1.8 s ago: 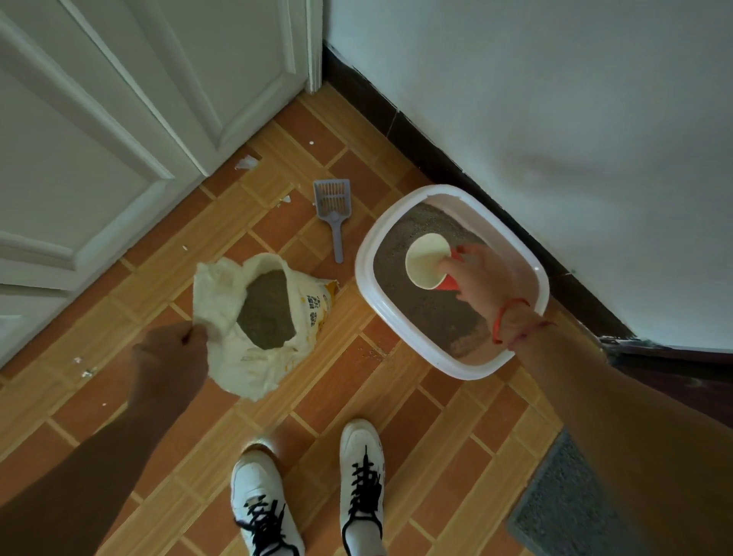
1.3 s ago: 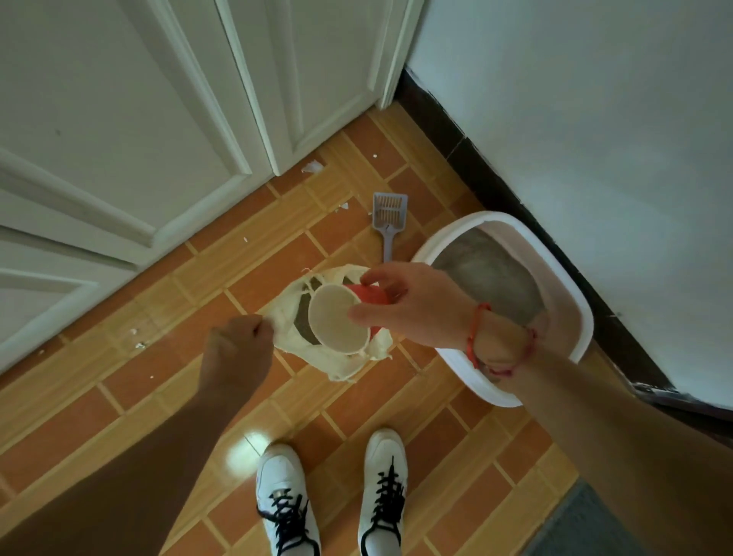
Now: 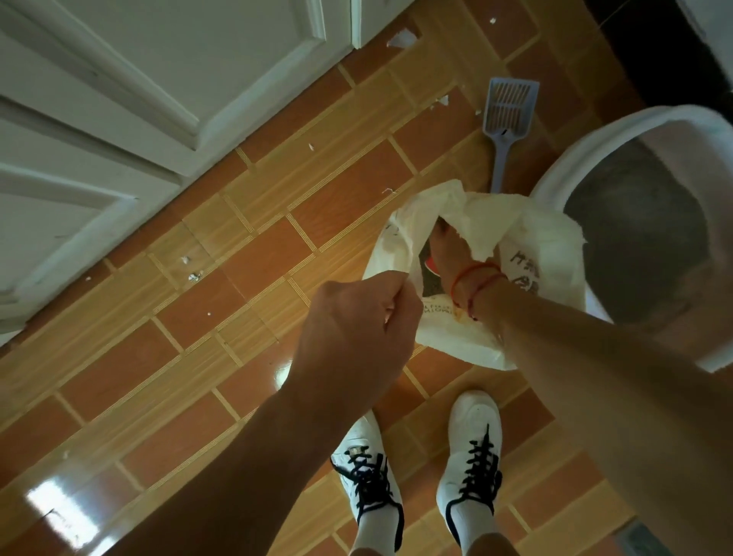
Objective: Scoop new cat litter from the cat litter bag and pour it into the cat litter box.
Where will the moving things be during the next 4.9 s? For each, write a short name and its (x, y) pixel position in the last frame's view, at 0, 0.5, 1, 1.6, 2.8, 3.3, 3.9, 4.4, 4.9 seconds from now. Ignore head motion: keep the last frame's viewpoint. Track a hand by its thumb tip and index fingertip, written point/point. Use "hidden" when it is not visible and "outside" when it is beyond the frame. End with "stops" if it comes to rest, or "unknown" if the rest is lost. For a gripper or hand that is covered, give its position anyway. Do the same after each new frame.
red paper cup: (433, 265) (429, 268) (434, 270) outside outside outside outside outside (688, 161)
white and yellow cat litter bag: (481, 269) (503, 269) (489, 252) (497, 269) (528, 259) (534, 261) (520, 257) (513, 264) (491, 286)
left hand: (405, 276)/(389, 326) (408, 275)/(398, 327) (378, 256)/(375, 312) (427, 263)/(427, 311) (484, 254)/(491, 299) (495, 253)/(496, 290) (471, 259)/(459, 303) (438, 255)/(439, 302) (382, 259)/(396, 313)
right hand: (436, 249)/(444, 231) (430, 274)/(435, 268) (447, 263)/(455, 268) outside/(727, 168) outside outside outside outside (730, 190)/(732, 126)

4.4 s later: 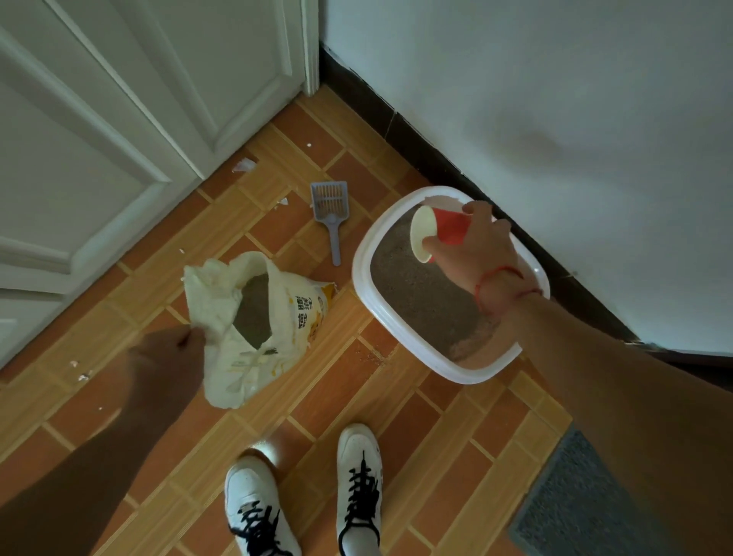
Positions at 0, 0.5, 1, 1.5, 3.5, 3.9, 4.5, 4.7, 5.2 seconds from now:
red paper cup: (438, 233) (221, 277) (226, 333) (251, 324) (190, 336) (66, 365) outside outside outside
white and yellow cat litter bag: (257, 323) (259, 337) (262, 313) (279, 306) (241, 322) (155, 342) (35, 363) (42, 361) (4, 346)
left hand: (193, 328)/(200, 358) (158, 338)/(157, 371) (150, 334)/(146, 369) (155, 339)/(138, 375) (99, 365)/(113, 387) outside outside outside outside
right hand: (424, 244)/(460, 208) (205, 293)/(245, 256) (210, 338)/(241, 312) (235, 330)/(263, 332) (281, 290)/(267, 302) (191, 299)/(169, 315) outside outside outside

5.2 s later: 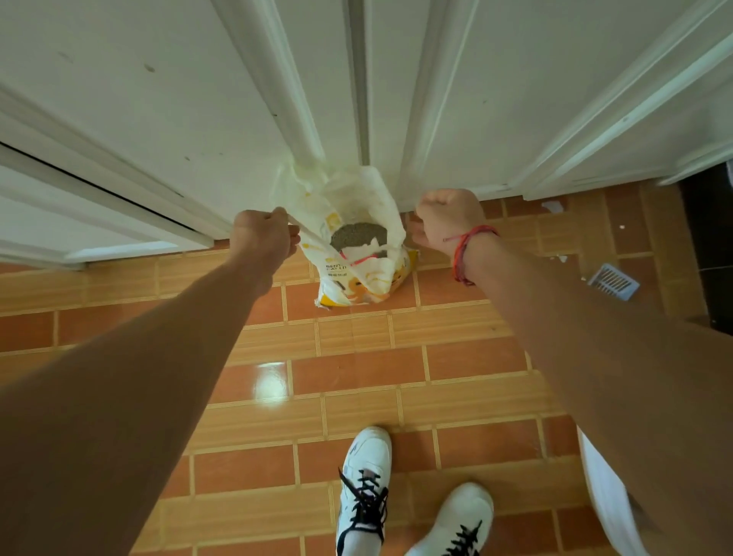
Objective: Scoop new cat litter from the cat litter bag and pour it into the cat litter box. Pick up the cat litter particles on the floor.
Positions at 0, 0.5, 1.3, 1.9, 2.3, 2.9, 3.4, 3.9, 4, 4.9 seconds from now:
left hand: (278, 212)/(293, 226) (355, 229)/(328, 225) unknown
right hand: (424, 213)/(409, 222) (501, 233)/(506, 227) outside unknown

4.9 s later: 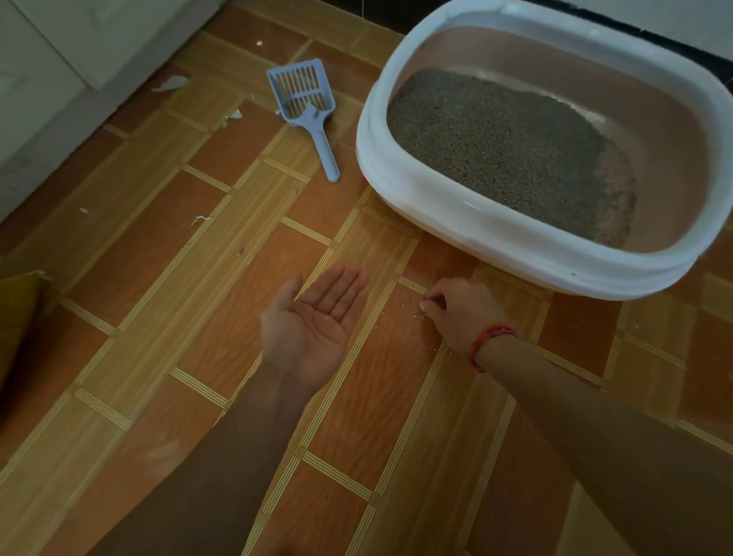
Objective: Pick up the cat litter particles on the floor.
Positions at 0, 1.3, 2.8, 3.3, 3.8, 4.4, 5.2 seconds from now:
pinch of small grey litter granules: (415, 307) (335, 332) hidden (302, 341) (309, 340) (315, 342) (294, 341)
left hand: (305, 274)/(349, 271) (333, 288)/(375, 285) (328, 309)/(372, 307) (308, 298)/(343, 291) (315, 296)/(350, 290) (318, 297)/(354, 291) (302, 298)/(337, 293)
right hand: (424, 295)/(424, 304) (338, 323)/(342, 322) (321, 330)/(321, 332) (425, 301)/(429, 308) (410, 297)/(407, 311) (360, 298)/(361, 307) (415, 298)/(407, 300)

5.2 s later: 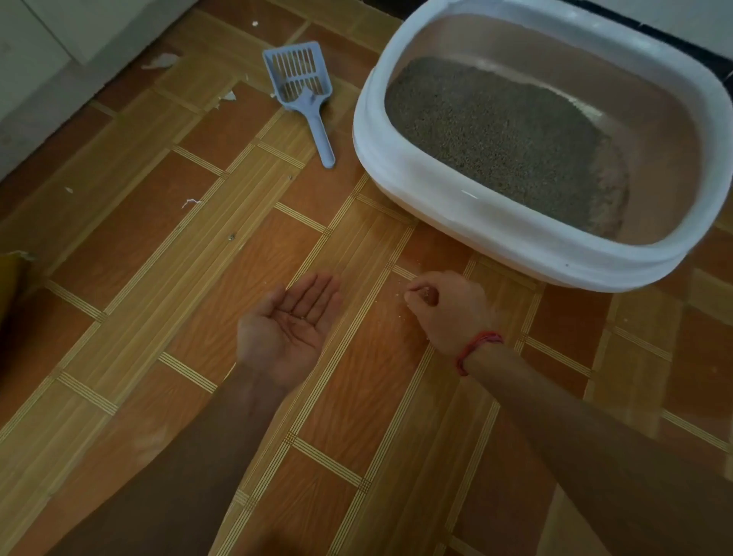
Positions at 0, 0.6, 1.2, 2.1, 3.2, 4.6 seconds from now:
pinch of small grey litter granules: (286, 327) (294, 331) (296, 333) (299, 336) (302, 342) (329, 347)
left hand: (294, 284)/(330, 278) (302, 285)/(338, 278) (324, 293)/(365, 288) (310, 293)/(343, 286) (316, 295)/(349, 291) (341, 312)/(373, 314)
right hand: (409, 287)/(401, 288) (401, 289)/(395, 297) (315, 316)/(317, 315) (410, 300)/(406, 307) (399, 312)/(400, 312) (337, 339)/(337, 340)

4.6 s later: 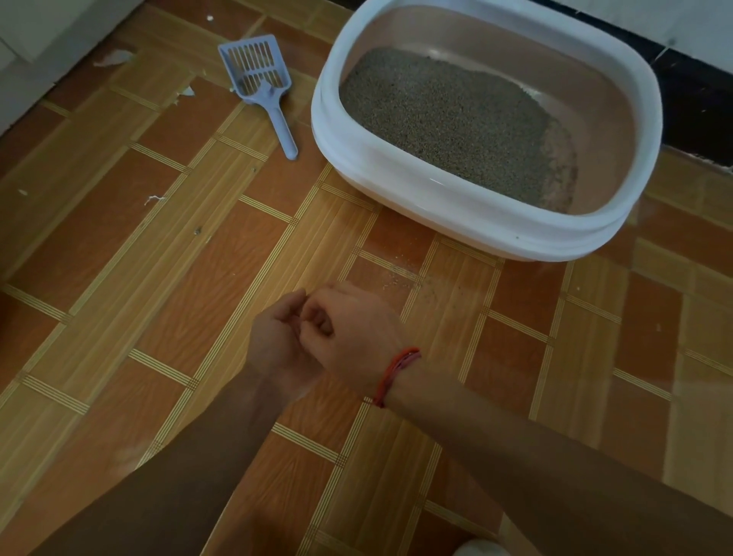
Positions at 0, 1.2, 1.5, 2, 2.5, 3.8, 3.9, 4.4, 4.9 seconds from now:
pinch of small grey litter granules: (297, 329) (285, 332) (292, 334) (287, 332) (287, 329) (301, 311) stops
left hand: (308, 296)/(340, 296) (297, 290)/(329, 286) (299, 292)/(330, 289) (298, 289)/(331, 285) (299, 288)/(330, 282) (313, 281)/(338, 273) (314, 279)/(340, 271) stops
right hand: (303, 319)/(304, 320) (395, 310)/(395, 318) (318, 311)/(320, 314) (374, 292)/(374, 297) (401, 301)/(403, 306) (404, 275)/(400, 275) (399, 273)/(396, 272) (398, 274)/(395, 281) (359, 295)/(361, 301)

